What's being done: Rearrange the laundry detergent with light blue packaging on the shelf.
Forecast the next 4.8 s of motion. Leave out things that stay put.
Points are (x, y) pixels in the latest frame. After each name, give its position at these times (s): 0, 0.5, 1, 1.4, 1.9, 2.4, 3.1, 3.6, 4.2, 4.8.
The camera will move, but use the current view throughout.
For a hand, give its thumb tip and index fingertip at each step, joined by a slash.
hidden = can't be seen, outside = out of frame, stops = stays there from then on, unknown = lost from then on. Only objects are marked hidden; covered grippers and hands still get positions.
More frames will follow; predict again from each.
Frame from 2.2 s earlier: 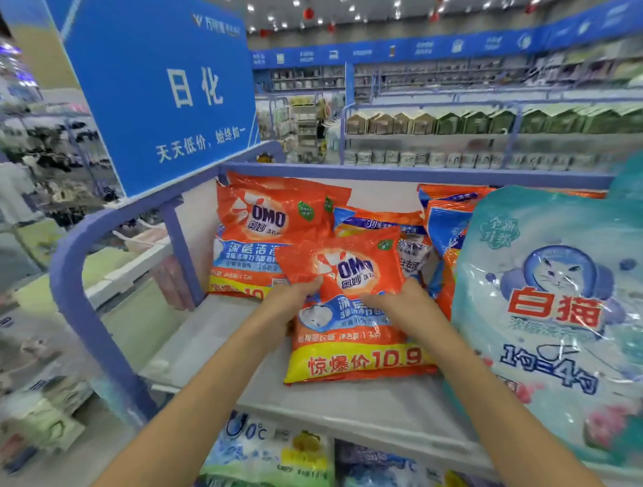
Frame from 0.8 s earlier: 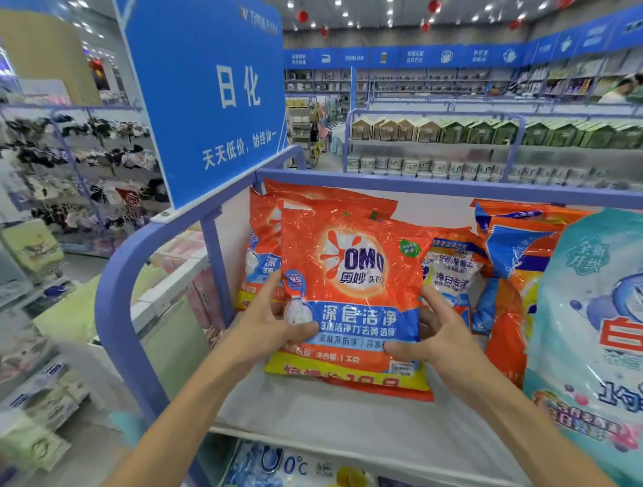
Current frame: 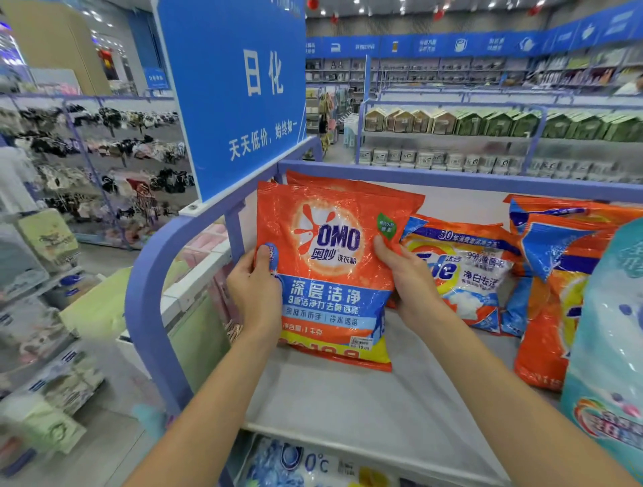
light blue cat-logo detergent pouch: (613, 351) (613, 351) (613, 351) (613, 351) (613, 351) outside outside outside outside outside
left hand: (263, 244)/(275, 250) (327, 339)/(281, 262) (326, 343)/(285, 282) (459, 429)/(417, 365) outside outside/(598, 375) outside outside outside outside
right hand: (368, 238)/(368, 240) (339, 344)/(366, 303) (357, 347)/(372, 304) (525, 438)/(528, 383) outside outside outside outside outside outside

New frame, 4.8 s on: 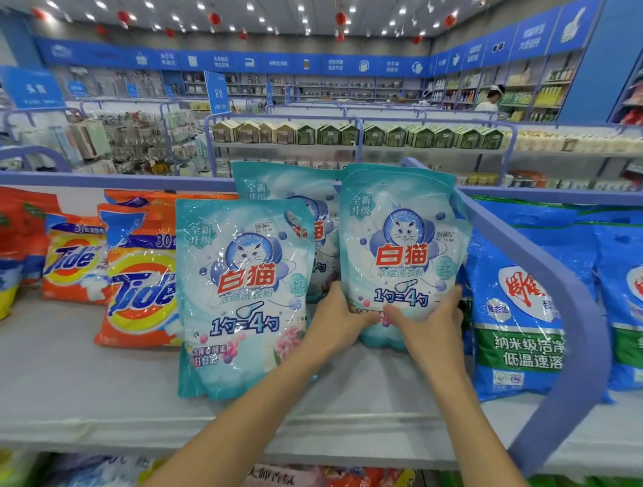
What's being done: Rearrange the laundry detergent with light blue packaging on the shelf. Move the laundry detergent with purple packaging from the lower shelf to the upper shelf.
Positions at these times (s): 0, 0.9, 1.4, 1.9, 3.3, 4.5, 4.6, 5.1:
light blue cat-logo detergent pouch: (246, 294) (246, 293) (289, 258) (305, 254) (310, 251) stops
left hand: (378, 316)/(354, 288) (241, 333)/(182, 304) (274, 317)/(253, 285) (293, 297)/(272, 276) (217, 327)/(221, 295) outside outside outside/(47, 454)
right hand: (381, 310)/(445, 285) (247, 356)/(290, 311) (290, 331)/(313, 286) (314, 296)/(335, 279) (274, 344)/(307, 308) outside outside outside/(134, 474)

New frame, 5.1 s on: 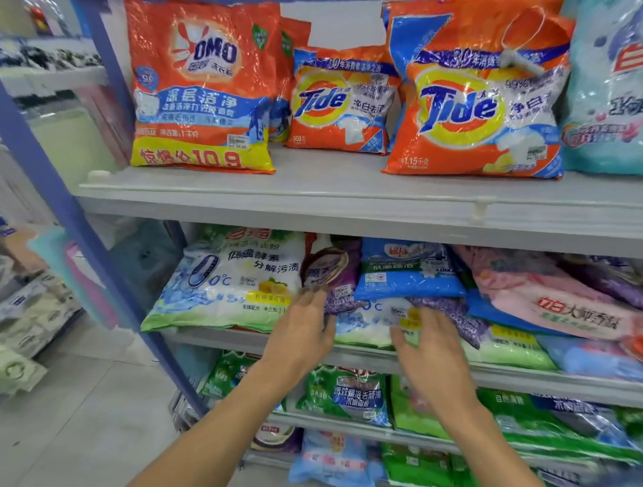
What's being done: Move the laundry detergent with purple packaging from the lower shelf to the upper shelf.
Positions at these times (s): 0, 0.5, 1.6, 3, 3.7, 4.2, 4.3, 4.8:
purple lavender detergent bag: (332, 273) (335, 274) (364, 309) outside hidden hidden hidden hidden
purple lavender detergent bag: (454, 313) (432, 306) (458, 342) outside hidden hidden hidden hidden
left hand: (334, 314)/(325, 288) (339, 306)/(331, 281) (382, 326)/(323, 302) (601, 342)/(550, 281) unknown
right hand: (395, 327)/(416, 311) (457, 340)/(451, 310) (457, 337)/(477, 352) outside unknown

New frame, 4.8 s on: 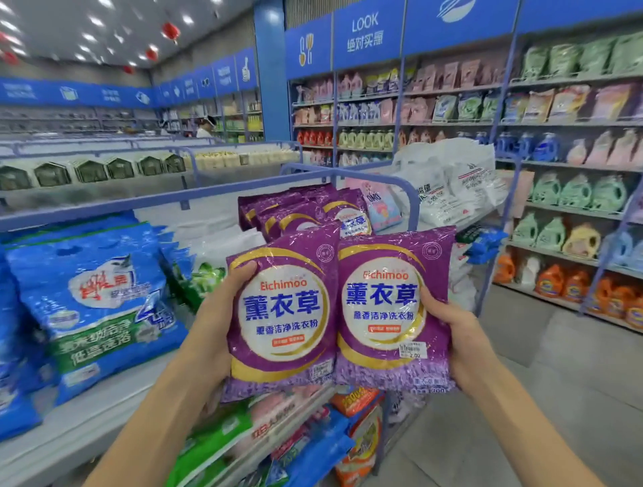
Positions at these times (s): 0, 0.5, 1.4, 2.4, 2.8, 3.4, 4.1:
purple lavender detergent bag: (283, 311) (324, 264) (313, 256) (315, 256) (308, 254) (310, 253) (305, 250)
purple lavender detergent bag: (392, 311) (414, 240) (364, 229) (371, 223) (363, 222) stops
left hand: (258, 265)/(274, 276) (328, 223)/(316, 223) (311, 216)/(309, 224) (362, 266)/(336, 227) (350, 264)/(332, 221) (353, 263)/(320, 227) (352, 275)/(331, 255)
right hand: (416, 293)/(398, 286) (430, 222)/(414, 220) (368, 217)/(371, 204) (361, 261)/(360, 223) (354, 262)/(354, 217) (353, 261)/(358, 223) (374, 258)/(368, 238)

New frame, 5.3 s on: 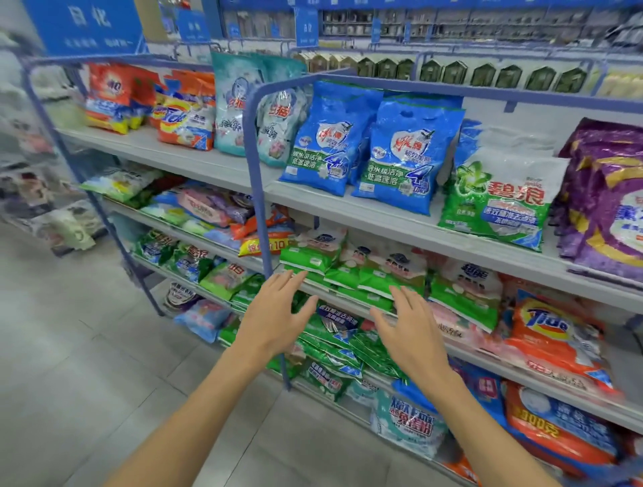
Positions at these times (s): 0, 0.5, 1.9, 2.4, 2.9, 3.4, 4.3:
purple lavender detergent bag: (238, 206) (238, 206) (241, 204) (230, 218) (208, 247) (233, 250) (485, 290)
left hand: (316, 296)/(304, 267) (264, 257)/(257, 239) (217, 198)/(218, 200) (206, 215)/(204, 213) (178, 251)/(198, 236) (196, 209)/(216, 224) (442, 213)/(463, 235)
right hand: (374, 306)/(394, 283) (299, 259)/(317, 244) (231, 205)/(239, 213) (213, 230)/(223, 218) (187, 244)/(201, 242) (191, 242)/(220, 243) (485, 275)/(504, 273)

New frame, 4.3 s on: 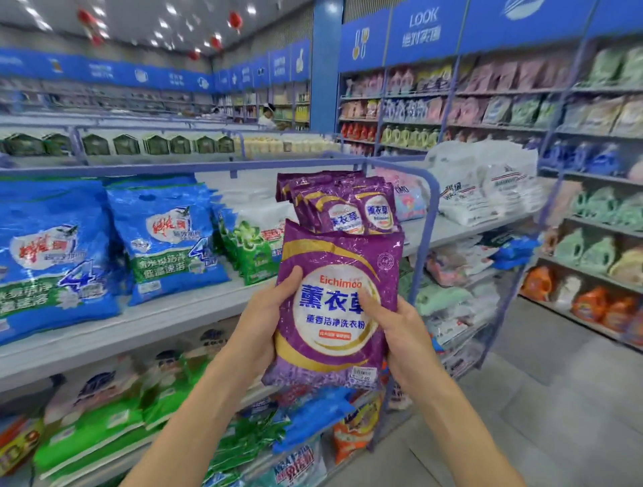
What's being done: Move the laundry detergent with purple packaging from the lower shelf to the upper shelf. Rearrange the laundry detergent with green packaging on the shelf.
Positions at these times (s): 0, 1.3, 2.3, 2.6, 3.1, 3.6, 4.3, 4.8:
purple lavender detergent bag: (334, 306) (402, 201) (400, 204) (396, 202) (395, 204) (400, 204) (400, 212) hidden
left hand: (302, 271)/(318, 278) (384, 191)/(377, 198) (393, 235)/(376, 202) (391, 232)/(370, 201) (387, 240)/(370, 202) (393, 238)/(376, 207) (316, 308)/(298, 289) (208, 401)/(179, 388)
right hand: (358, 295)/(354, 286) (402, 193)/(397, 194) (390, 241)/(403, 212) (387, 237)/(399, 210) (387, 244)/(398, 210) (393, 243)/(400, 212) (363, 291)/(360, 269) (290, 369)/(287, 348)

